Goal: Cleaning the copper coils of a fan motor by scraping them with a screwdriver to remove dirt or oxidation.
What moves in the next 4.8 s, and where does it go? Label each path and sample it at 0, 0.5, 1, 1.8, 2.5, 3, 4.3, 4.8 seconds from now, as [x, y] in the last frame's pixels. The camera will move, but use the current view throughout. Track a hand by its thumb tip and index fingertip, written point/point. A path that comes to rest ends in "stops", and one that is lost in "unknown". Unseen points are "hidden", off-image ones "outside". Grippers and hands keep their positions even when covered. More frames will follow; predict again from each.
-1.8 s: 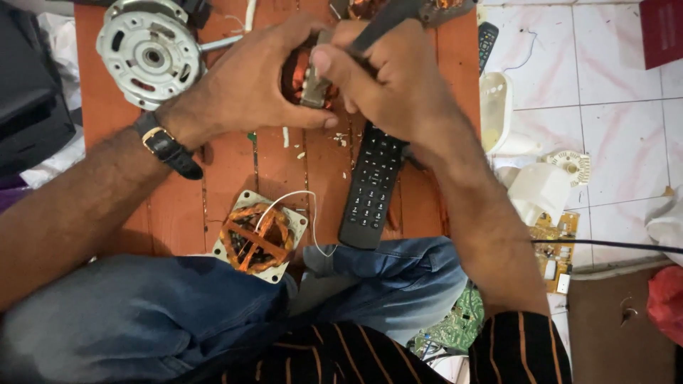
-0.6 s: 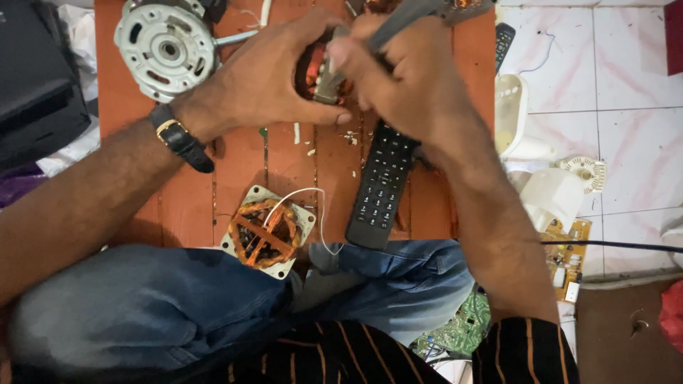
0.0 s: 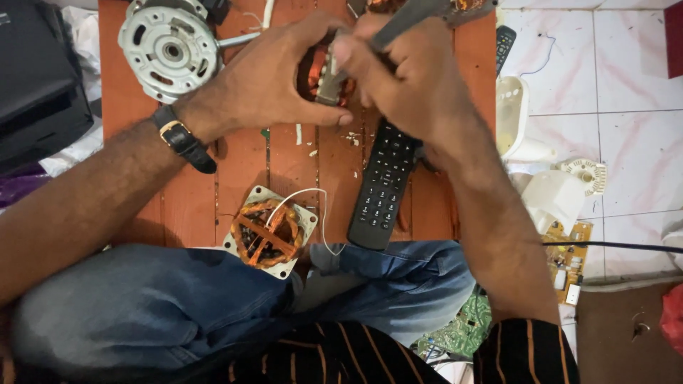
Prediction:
grey motor stator with reddish copper coils: [329, 70] [330, 71] [329, 72] [329, 73] [337, 68] [339, 60] [330, 78] [331, 81]
knife with purple handle: [413, 12] [414, 13] [416, 12] [413, 15] outside outside outside outside
left hand: [341, 121]/[345, 43] [340, 122]/[345, 42] [341, 122]/[343, 48] [342, 126]/[346, 50] [342, 103]/[345, 56] [345, 115]/[356, 27] [337, 146]/[353, 31] [331, 128]/[339, 58]
right hand: [340, 49]/[347, 76] [345, 45]/[355, 77] [338, 57]/[355, 87] [339, 68]/[356, 88] [368, 32]/[365, 63] [378, 8]/[379, 44] [359, 24]/[356, 55] [356, 25]/[356, 59]

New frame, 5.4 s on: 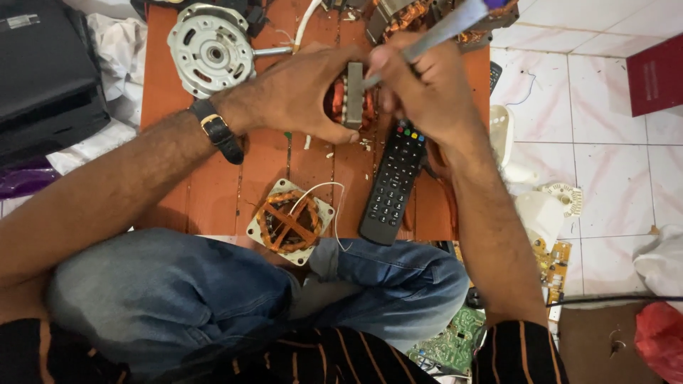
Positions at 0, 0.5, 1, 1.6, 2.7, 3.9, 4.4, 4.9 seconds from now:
knife with purple handle: [459, 20] [445, 21] [442, 24] [450, 24] [457, 23] [447, 31] [449, 32] [444, 35]
right hand: [375, 58]/[376, 83] [363, 73]/[365, 88] [358, 80]/[367, 106] [369, 65]/[378, 92] [380, 54]/[384, 84] [367, 77]/[368, 96] [377, 65]/[386, 98] [383, 63]/[386, 84]

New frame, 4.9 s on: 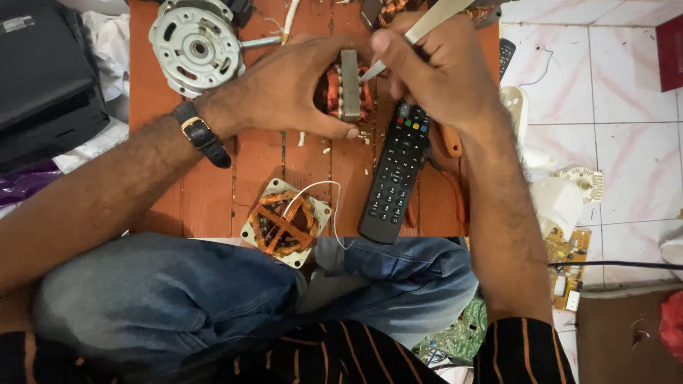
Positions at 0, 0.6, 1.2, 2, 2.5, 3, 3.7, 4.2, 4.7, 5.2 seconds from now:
knife with purple handle: [444, 10] [443, 15] [440, 15] [443, 16] [441, 18] [438, 18] [432, 21] stops
right hand: [378, 45]/[384, 68] [378, 43]/[392, 77] [373, 49]/[387, 82] [372, 53]/[389, 85] [371, 51]/[387, 84] [371, 48]/[387, 82] [368, 49]/[383, 84] [370, 48]/[384, 84] [368, 55]/[375, 83] [374, 46]/[381, 79]

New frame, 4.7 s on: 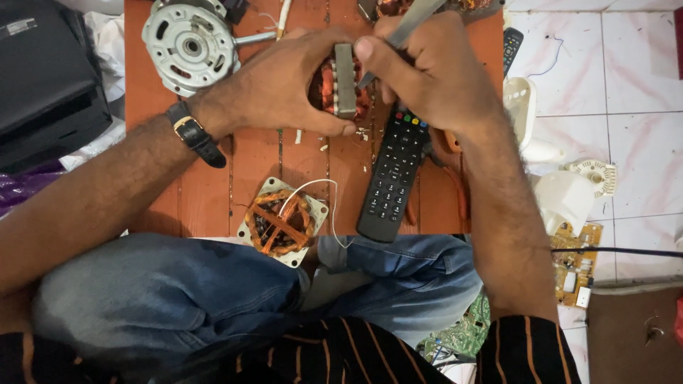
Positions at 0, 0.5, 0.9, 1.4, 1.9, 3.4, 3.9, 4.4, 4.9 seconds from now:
knife with purple handle: [423, 10] [427, 9] [424, 9] [417, 11] [417, 8] outside [447, 1] [435, 0] [434, 5]
right hand: [363, 48]/[372, 76] [370, 38]/[378, 72] [365, 43]/[376, 73] [362, 50]/[374, 76] [361, 49]/[368, 71] [378, 29]/[383, 57] [365, 38]/[379, 71] [362, 46]/[373, 76] [358, 52]/[365, 73]

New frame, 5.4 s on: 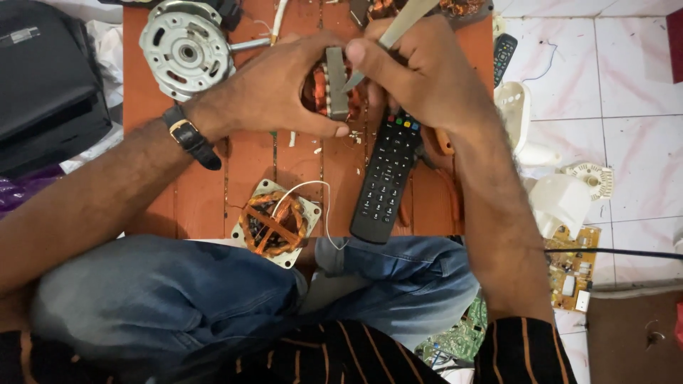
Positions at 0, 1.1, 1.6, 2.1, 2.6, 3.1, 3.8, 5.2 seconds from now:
grey motor stator with reddish copper coils: [336, 84] [338, 86] [336, 85] [327, 81] [328, 76] [334, 65] [382, 73] [347, 42]
knife with purple handle: [416, 10] [422, 5] [422, 5] outside outside outside [465, 1] [495, 2]
left hand: [336, 131]/[344, 57] [336, 134]/[343, 66] [335, 131]/[342, 58] [329, 128]/[343, 48] [332, 121]/[357, 64] [342, 108]/[354, 42] [386, 121]/[395, 44] [365, 100]/outside
right hand: [353, 52]/[359, 76] [350, 53]/[359, 82] [357, 42]/[371, 77] [355, 50]/[364, 76] [448, 2]/[428, 3] [432, 21]/[429, 33] [423, 12]/[423, 24] [417, 10]/[416, 46]

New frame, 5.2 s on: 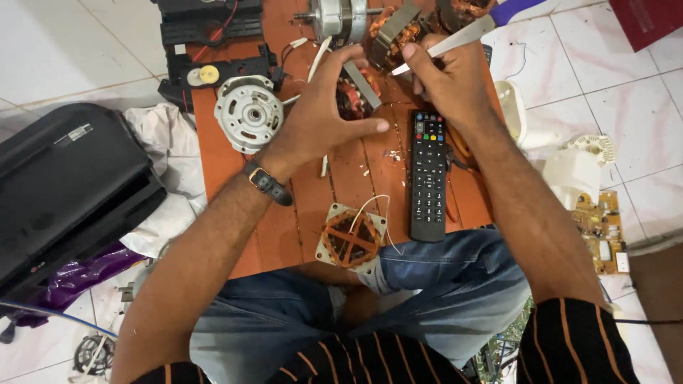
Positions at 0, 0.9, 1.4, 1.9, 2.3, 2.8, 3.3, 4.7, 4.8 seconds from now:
grey motor stator with reddish copper coils: [360, 87] [363, 107] stops
knife with purple handle: [472, 32] [466, 49] [457, 58] [453, 56] [463, 50] [457, 55] [456, 55] [450, 61] [457, 48]
left hand: [383, 129]/[360, 49] [364, 146]/[372, 83] [362, 148]/[374, 89] [364, 148]/[374, 90] [363, 148]/[372, 86] [361, 149]/[371, 90] [361, 150]/[370, 88] [359, 146]/[371, 89] [361, 146]/[368, 83]
right hand: [409, 51]/[414, 78] [391, 83]/[396, 96] [383, 101]/[391, 119] [382, 96]/[383, 113] [388, 87]/[392, 104] [383, 96]/[382, 109] [380, 93]/[383, 108] [376, 101]/[382, 114] [384, 81]/[385, 90]

